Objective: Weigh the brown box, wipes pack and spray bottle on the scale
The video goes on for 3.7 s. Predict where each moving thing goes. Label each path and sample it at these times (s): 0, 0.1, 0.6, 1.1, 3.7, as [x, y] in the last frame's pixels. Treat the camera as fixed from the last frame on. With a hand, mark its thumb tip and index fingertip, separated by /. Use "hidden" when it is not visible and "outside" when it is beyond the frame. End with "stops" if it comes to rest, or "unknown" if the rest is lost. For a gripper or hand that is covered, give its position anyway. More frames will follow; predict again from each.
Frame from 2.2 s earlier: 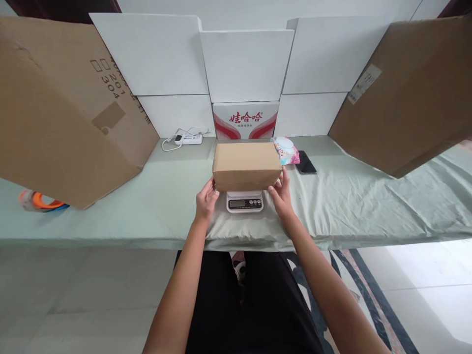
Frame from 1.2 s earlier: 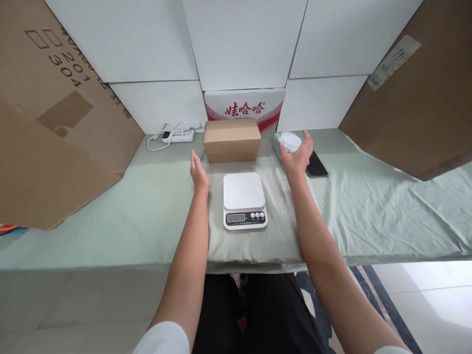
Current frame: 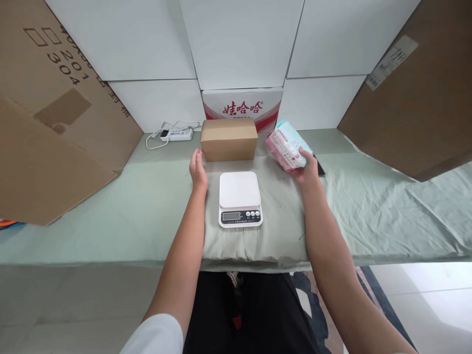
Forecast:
pink and teal wipes pack: [288, 147] [286, 142] [237, 180] [237, 180] [228, 182]
right hand: [297, 147]/[293, 144] [301, 147]/[289, 144] [246, 199]/[242, 172] [250, 197]/[245, 165] [228, 196]/[213, 167]

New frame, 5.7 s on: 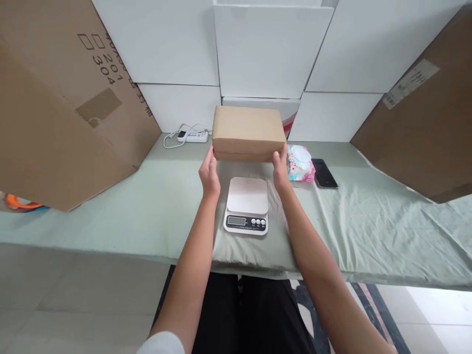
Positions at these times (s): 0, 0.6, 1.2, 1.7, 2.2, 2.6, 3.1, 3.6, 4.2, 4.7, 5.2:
small brown cardboard box: [249, 134] [255, 181] [255, 182] [255, 185] [256, 187] [256, 187] [261, 169] [248, 146] stops
pink and teal wipes pack: [300, 164] [300, 164] [300, 164] [300, 164] [300, 164] [300, 164] [300, 164] [300, 164] [300, 164] [296, 160] [290, 162]
left hand: [213, 158]/[214, 146] [210, 210]/[212, 190] [211, 213]/[212, 192] [214, 214]/[214, 192] [211, 215]/[214, 193] [209, 214]/[212, 193] [218, 196]/[218, 174] [223, 156]/[220, 149] [207, 153]/[201, 145] [209, 153]/[206, 145] [209, 154]/[207, 145]

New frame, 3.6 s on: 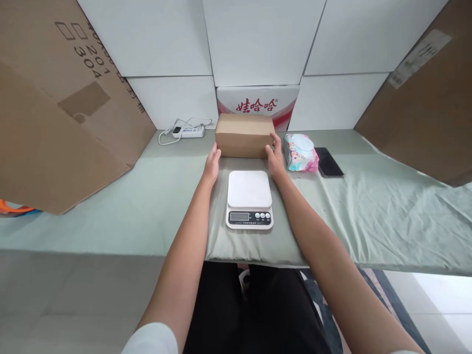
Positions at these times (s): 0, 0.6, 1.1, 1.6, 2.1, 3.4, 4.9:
pink and teal wipes pack: [301, 153] [301, 153] [297, 149] [290, 150] [281, 151] [249, 182] [239, 184]
left hand: [220, 148]/[217, 142] [202, 146]/[196, 139] [204, 146]/[201, 138] [205, 147]/[202, 139] [205, 145]/[203, 138] [206, 145]/[205, 139] [208, 147]/[206, 139]
right hand: [265, 145]/[268, 133] [287, 135]/[300, 118] [288, 161]/[312, 144] unknown

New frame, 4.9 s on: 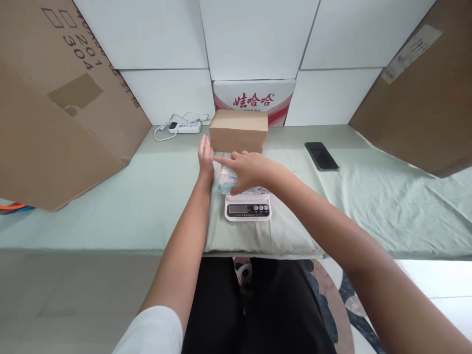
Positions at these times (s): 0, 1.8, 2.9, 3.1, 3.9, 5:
small brown cardboard box: [239, 131] [240, 132] [250, 165] [248, 164] [249, 164] [240, 127]
pink and teal wipes pack: [237, 177] [291, 139] stops
left hand: [206, 141]/[204, 134] [207, 138]/[208, 134] [201, 192]/[204, 179] [199, 192]/[200, 176] [196, 190]/[198, 171] [212, 134]/[213, 132]

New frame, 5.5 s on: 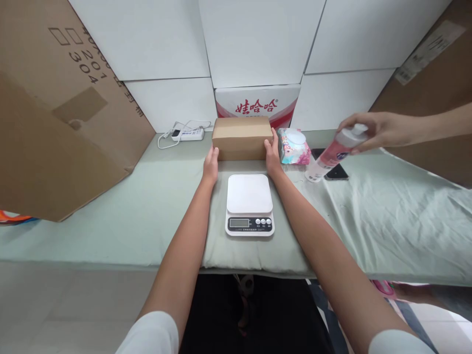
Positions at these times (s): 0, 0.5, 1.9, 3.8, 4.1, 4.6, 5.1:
pink and teal wipes pack: [294, 147] [294, 147] [294, 147] [244, 179] [242, 185] stops
right hand: [266, 138]/[271, 126] [265, 136]/[269, 127] [267, 137]/[273, 120] [248, 192]/[226, 167] [249, 196]/[227, 174] [244, 204]/[230, 166] [247, 204]/[231, 163]

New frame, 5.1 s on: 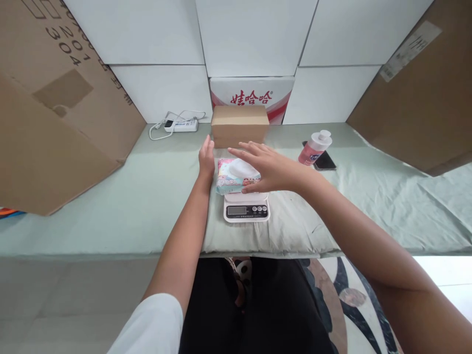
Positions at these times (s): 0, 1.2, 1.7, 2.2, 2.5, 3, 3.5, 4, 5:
pink and teal wipes pack: [242, 175] [266, 125] [296, 89] [288, 113] [282, 131] stops
pink bottle with white cap: [313, 149] [313, 149] [313, 149] [313, 149] [313, 149] [306, 153] [253, 155] [247, 158] [246, 161]
right hand: [246, 191]/[230, 152] [272, 129]/[269, 131] [296, 93]/[301, 104] unknown

